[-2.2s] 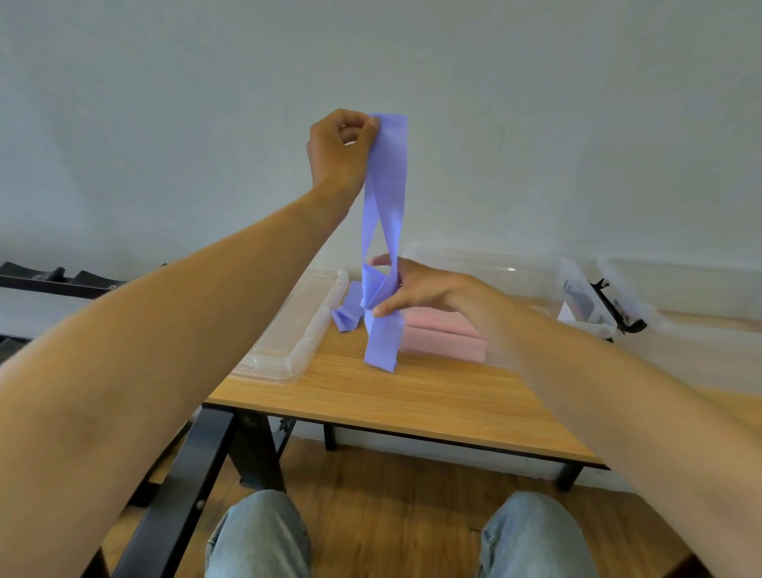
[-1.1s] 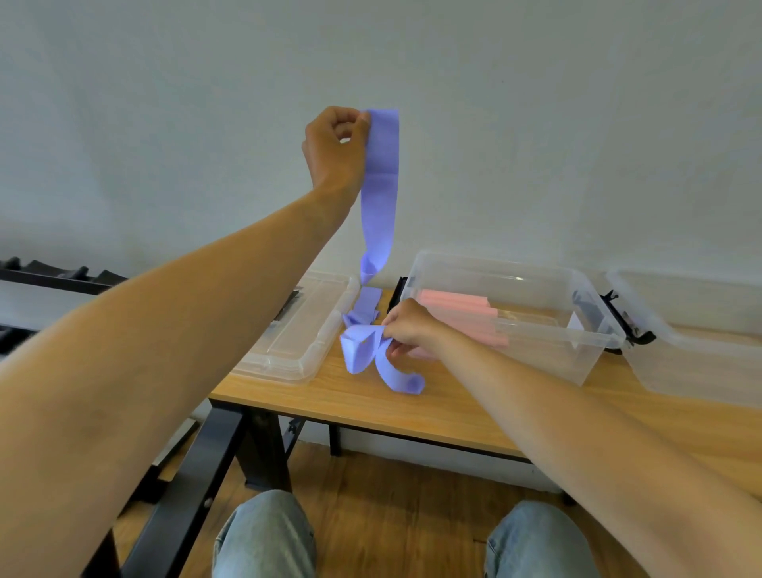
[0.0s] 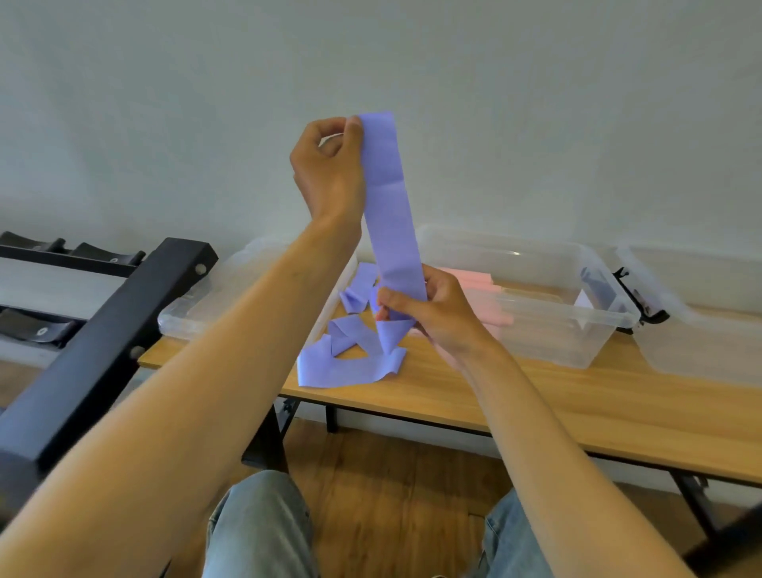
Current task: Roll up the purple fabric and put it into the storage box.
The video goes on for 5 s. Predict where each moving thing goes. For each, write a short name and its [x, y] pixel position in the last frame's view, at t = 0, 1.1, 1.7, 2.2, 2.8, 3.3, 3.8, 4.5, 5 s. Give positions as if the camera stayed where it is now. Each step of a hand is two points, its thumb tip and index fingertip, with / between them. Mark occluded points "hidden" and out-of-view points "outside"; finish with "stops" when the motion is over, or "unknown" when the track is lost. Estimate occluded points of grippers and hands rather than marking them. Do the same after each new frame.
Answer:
purple fabric band: [393, 226] [391, 313] [405, 359] [426, 385] [428, 398] [443, 366] [442, 395] [422, 446] [423, 449]
left hand: [354, 126]/[355, 131] [391, 233]/[397, 245] [447, 296]/[422, 267] [423, 320]/[428, 342] [424, 328]/[451, 348] [421, 305]/[449, 317] [428, 354]/[423, 309] [416, 416]/[418, 401] [415, 432]/[415, 410]
right hand: [380, 295]/[381, 290] [404, 372]/[403, 335] [432, 307]/[462, 259] [441, 331]/[436, 326] [458, 312]/[477, 351] [484, 304]/[472, 324] [454, 345]/[456, 344] [448, 413]/[444, 406] [446, 426]/[444, 401]

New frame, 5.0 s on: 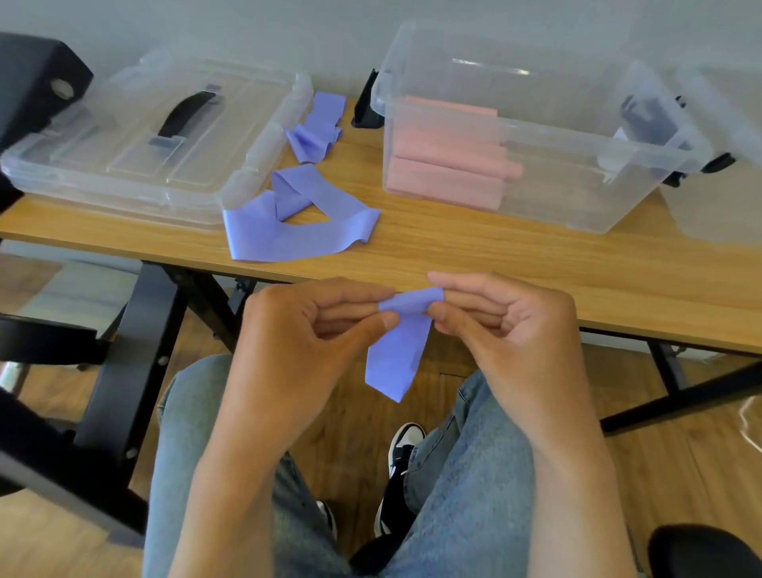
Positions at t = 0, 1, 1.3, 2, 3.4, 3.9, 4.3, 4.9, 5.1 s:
purple fabric band: [400, 340] [402, 336] [402, 347] [406, 343] [403, 328] [398, 312] [398, 349] [398, 339] [409, 329]
left hand: [390, 319]/[391, 289] [386, 313]/[390, 301] [392, 311]/[391, 297] [388, 320]/[389, 300] [382, 317]/[387, 305] [382, 321]/[381, 282] [378, 306]/[385, 289] [377, 317]/[382, 299] [388, 318]/[390, 297]
right hand: [434, 309]/[433, 277] [437, 312]/[428, 302] [432, 308]/[431, 296] [433, 316]/[430, 297] [433, 317]/[429, 308] [427, 326]/[428, 283] [430, 328]/[428, 301] [431, 323]/[425, 307] [434, 321]/[434, 296]

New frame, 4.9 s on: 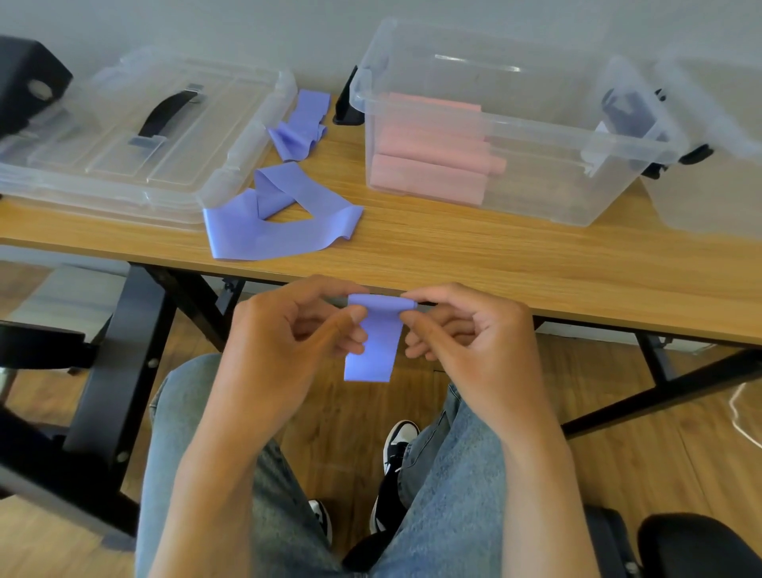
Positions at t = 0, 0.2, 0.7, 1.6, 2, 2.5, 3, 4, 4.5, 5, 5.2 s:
purple fabric band: [377, 334] [387, 324] [385, 329] [385, 310] [384, 296] [386, 310] [388, 293] [387, 297] [389, 308] [498, 203] [583, 139]
left hand: [357, 312]/[361, 295] [366, 313]/[368, 292] [364, 319]/[364, 301] [365, 316]/[364, 296] [366, 306]/[358, 297] [369, 315]/[367, 293] [370, 313]/[370, 289] [371, 325]/[367, 292] [381, 332]/[379, 295] [488, 213]/[483, 183] [567, 147]/[561, 125]
right hand: [411, 317]/[404, 302] [413, 315]/[412, 290] [415, 315]/[409, 297] [413, 308]/[407, 291] [411, 296]/[407, 283] [415, 303]/[407, 284] [410, 304]/[407, 271] [404, 315]/[408, 289] [406, 325]/[401, 298] [512, 212]/[513, 181] [593, 144]/[586, 130]

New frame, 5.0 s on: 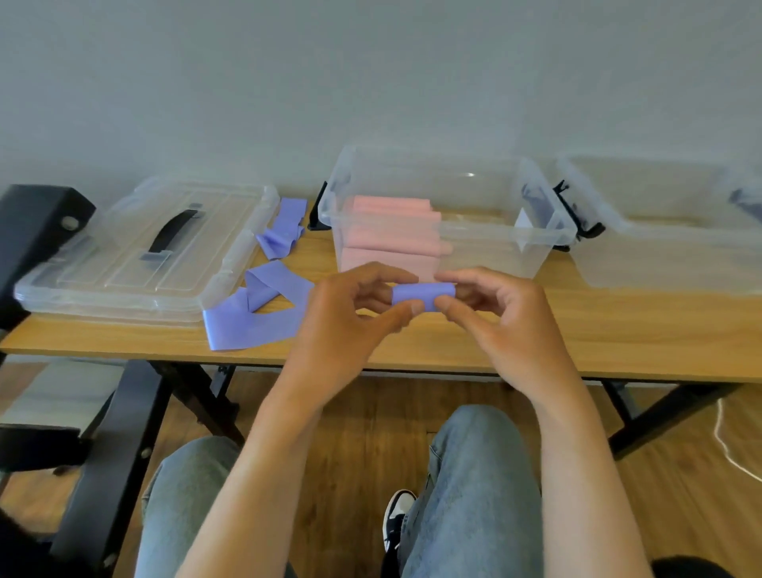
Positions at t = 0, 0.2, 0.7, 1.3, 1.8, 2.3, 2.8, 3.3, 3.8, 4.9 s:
purple fabric band: [424, 296] [476, 247] [587, 172] [614, 201] [585, 223] [583, 219] [595, 210] hidden hidden hidden
left hand: [417, 304]/[413, 282] [467, 253]/[462, 237] [568, 173]/[569, 171] [603, 197]/[610, 190] [592, 210]/[598, 202] [586, 196]/[591, 197] [592, 165]/[589, 165] [466, 159]/[465, 157] [309, 192]/[303, 193] [286, 275]/[289, 273]
right hand: [436, 301]/[432, 280] [486, 249]/[479, 240] [600, 171]/[593, 167] [626, 203]/[629, 200] [588, 224]/[589, 227] [578, 220]/[586, 219] [599, 185]/[601, 179] [499, 179]/[499, 177] [332, 202]/[334, 204] [284, 295]/[299, 287]

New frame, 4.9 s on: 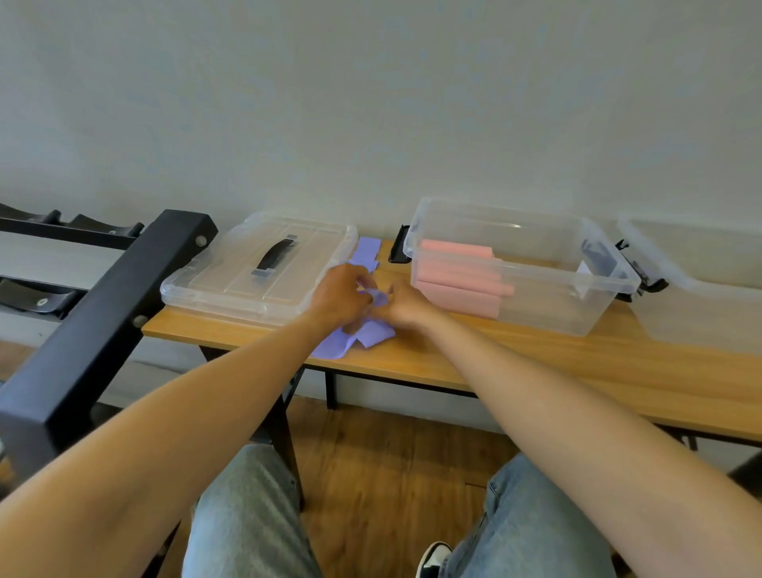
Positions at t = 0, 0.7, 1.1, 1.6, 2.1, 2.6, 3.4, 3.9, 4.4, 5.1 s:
purple fabric band: [355, 330] [398, 254] [417, 255] [430, 306] [404, 341] [427, 400] [430, 417] [419, 408] [419, 420] [417, 410]
left hand: [368, 296]/[371, 295] [372, 183]/[365, 173] [389, 190]/[402, 191] [388, 271]/[383, 267] [344, 328]/[353, 312] [455, 372]/[421, 363] [417, 393]/[419, 384] [422, 387]/[418, 389] [412, 407]/[409, 386] [414, 394]/[412, 381]
right hand: [365, 313]/[378, 308] [425, 164]/[424, 179] [446, 165]/[444, 169] [464, 262]/[478, 261] [453, 314]/[467, 331] [445, 339]/[427, 356] [445, 391]/[449, 384] [449, 387]/[441, 384] [441, 403]/[437, 380] [444, 392]/[441, 380]

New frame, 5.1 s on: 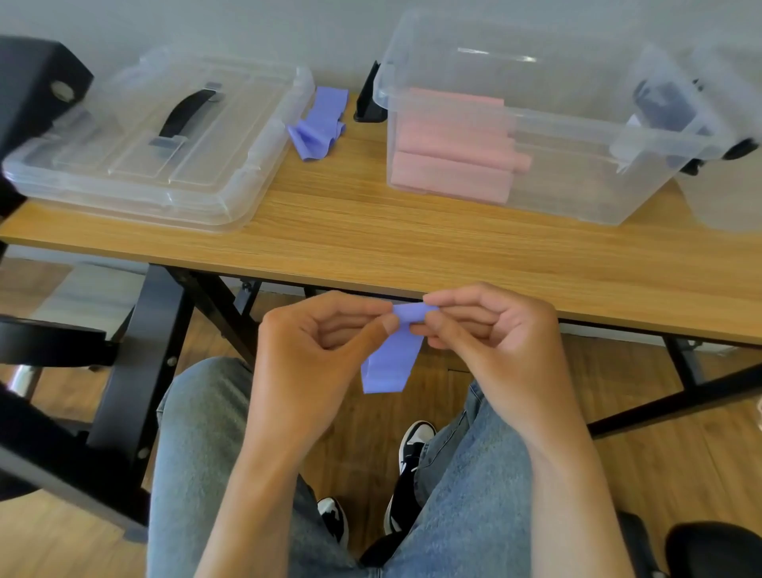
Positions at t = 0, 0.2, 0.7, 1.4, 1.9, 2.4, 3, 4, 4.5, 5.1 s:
purple fabric band: [394, 346] [402, 350] [399, 345] [407, 354] [404, 337] [406, 348] [407, 347] [407, 324] [405, 340] [409, 332]

